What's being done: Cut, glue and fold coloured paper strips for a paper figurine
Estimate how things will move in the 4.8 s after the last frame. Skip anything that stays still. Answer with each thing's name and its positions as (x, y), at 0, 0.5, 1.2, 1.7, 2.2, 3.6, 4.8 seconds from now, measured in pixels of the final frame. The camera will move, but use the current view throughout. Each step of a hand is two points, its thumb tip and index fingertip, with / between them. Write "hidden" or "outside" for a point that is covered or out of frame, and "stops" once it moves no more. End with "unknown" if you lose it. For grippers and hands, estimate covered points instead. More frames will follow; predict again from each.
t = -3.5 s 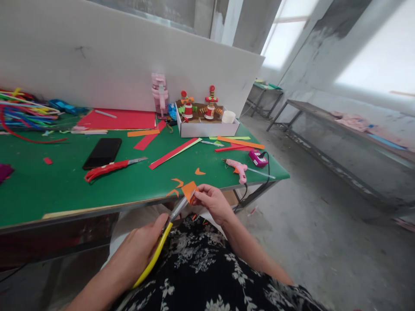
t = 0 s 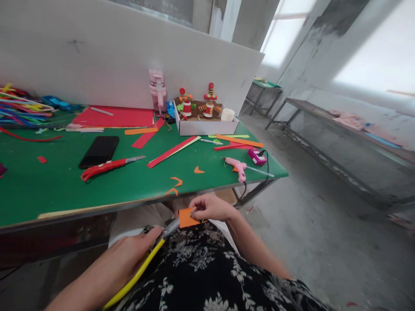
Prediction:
scissors with red and yellow handles: (161, 240) (151, 204) (149, 194) (114, 190) hidden hidden (109, 190)
orange paper piece: (188, 217) (189, 201) (177, 194) (206, 169) hidden (204, 170) (204, 170)
left hand: (162, 248)/(166, 245) (170, 206)/(162, 192) (174, 190)/(162, 180) (141, 186)/(131, 176) unknown
right hand: (189, 219)/(192, 216) (184, 203)/(186, 197) (190, 179)/(184, 191) (205, 174)/(206, 177) (204, 170)/(202, 164) (119, 240)/(103, 247) (227, 140)/(220, 139)

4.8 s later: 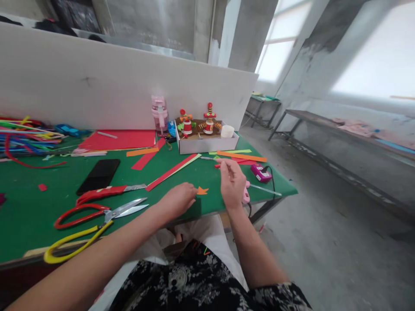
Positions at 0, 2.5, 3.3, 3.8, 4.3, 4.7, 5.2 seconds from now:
scissors with red and yellow handles: (99, 221) (100, 219) (102, 219) (106, 220) (33, 194) (46, 196) (39, 202)
red utility knife: (109, 192) (109, 192) (109, 192) (109, 192) (109, 192) (109, 192) (118, 191)
left hand: (190, 199)/(194, 198) (84, 236)/(100, 223) (78, 237)/(102, 212) (78, 240)/(106, 212) (32, 204)/(16, 200) (50, 199)/(44, 197) (107, 197)/(116, 190)
right hand: (223, 162)/(216, 160) (167, 158)/(166, 164) (168, 159)/(165, 164) (169, 158)/(166, 162) (169, 157)/(166, 162) (168, 158)/(166, 162) (173, 153)/(169, 158)

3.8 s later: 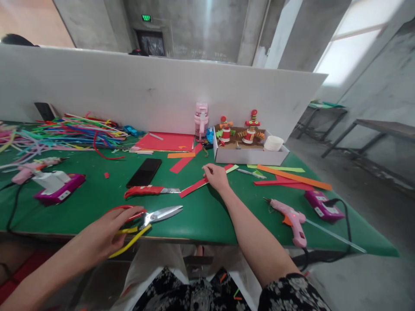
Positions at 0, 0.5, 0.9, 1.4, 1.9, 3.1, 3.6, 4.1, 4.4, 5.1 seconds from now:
scissors with red and yellow handles: (141, 221) (98, 184) (105, 187) (100, 190) stops
red utility knife: (151, 190) (151, 190) (151, 190) (155, 193) (160, 181) (154, 189) stops
wide red paper strip: (185, 160) (185, 160) (185, 160) (185, 160) (185, 160) (185, 160) (194, 162) stops
left hand: (118, 234)/(143, 212) (97, 192)/(89, 185) (108, 190)/(105, 186) (146, 197)/(155, 191) (165, 182)/(164, 181) (180, 174)/(179, 171) (193, 173)/(190, 168) (192, 171)/(189, 167) stops
right hand: (205, 167)/(201, 172) (205, 167)/(201, 172) (204, 168)/(201, 171) (209, 163)/(205, 167) (217, 160)/(212, 163) (190, 203)/(191, 197) (193, 203)/(195, 206) stops

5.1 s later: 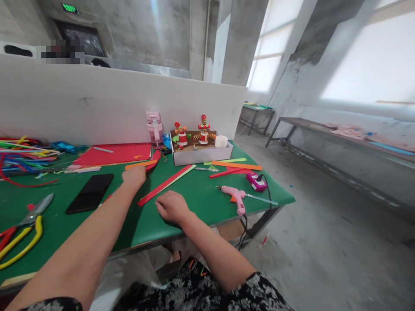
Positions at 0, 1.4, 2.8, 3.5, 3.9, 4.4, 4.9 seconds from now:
wide red paper strip: (149, 166) (162, 226) (148, 222) (151, 215) (150, 214) (155, 212) (159, 216)
left hand: (150, 176)/(145, 171) (137, 247)/(145, 230) (117, 237)/(113, 248) (118, 235)/(113, 247) (118, 234)/(114, 247) (119, 236)/(125, 225) (114, 249)/(150, 230)
right hand: (155, 204)/(158, 206) (145, 238)/(148, 233) (198, 205)/(204, 211) stops

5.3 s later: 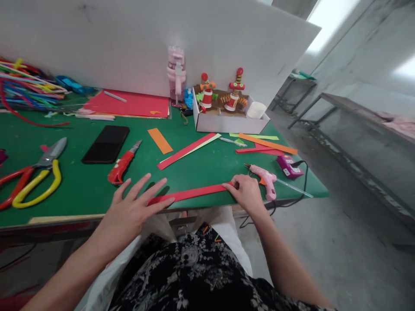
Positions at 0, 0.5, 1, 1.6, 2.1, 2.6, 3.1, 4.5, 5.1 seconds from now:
wide red paper strip: (193, 193) (190, 192) (184, 195) (184, 194) (184, 193) (184, 193) (184, 196) stops
left hand: (137, 211)/(172, 199) (142, 205)/(174, 198) (155, 199)/(163, 192) (163, 194)/(157, 204) (163, 192)/(157, 203) (170, 215)/(179, 197) (177, 216)/(177, 197) (168, 221)/(176, 208) (169, 221)/(175, 200)
right hand: (224, 179)/(232, 189) (188, 195)/(185, 189) (177, 199)/(181, 199) (176, 195)/(184, 195) (176, 194)/(184, 194) (177, 193)/(183, 193) (198, 191)/(204, 189) (154, 246)/(168, 199) (166, 244)/(177, 201)

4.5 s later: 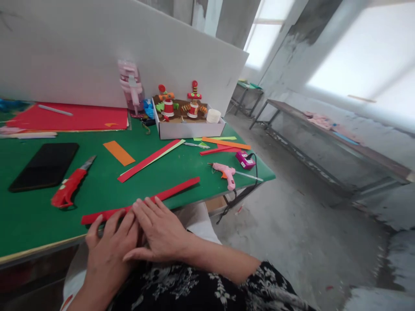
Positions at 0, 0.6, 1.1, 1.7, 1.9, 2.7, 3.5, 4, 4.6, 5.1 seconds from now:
wide red paper strip: (148, 201) (147, 203) (148, 203) (149, 203) (152, 199) (152, 201) (152, 200) (158, 198) (151, 200) (152, 201)
left hand: (135, 230)/(144, 216) (136, 230)/(141, 207) (138, 227)/(145, 202) (136, 227)/(145, 206) (135, 228)/(145, 208) (62, 255)/(74, 218) (92, 252)/(108, 217) (92, 251)/(112, 217) (90, 248)/(109, 218) (91, 248)/(111, 214)
right hand: (118, 257)/(131, 208) (133, 252)/(142, 207) (158, 224)/(165, 190) (154, 227)/(165, 187) (130, 248)/(140, 204) (132, 244)/(134, 209) (164, 212)/(168, 188) (184, 197)/(192, 178) (109, 255)/(120, 210) (179, 207)/(182, 184)

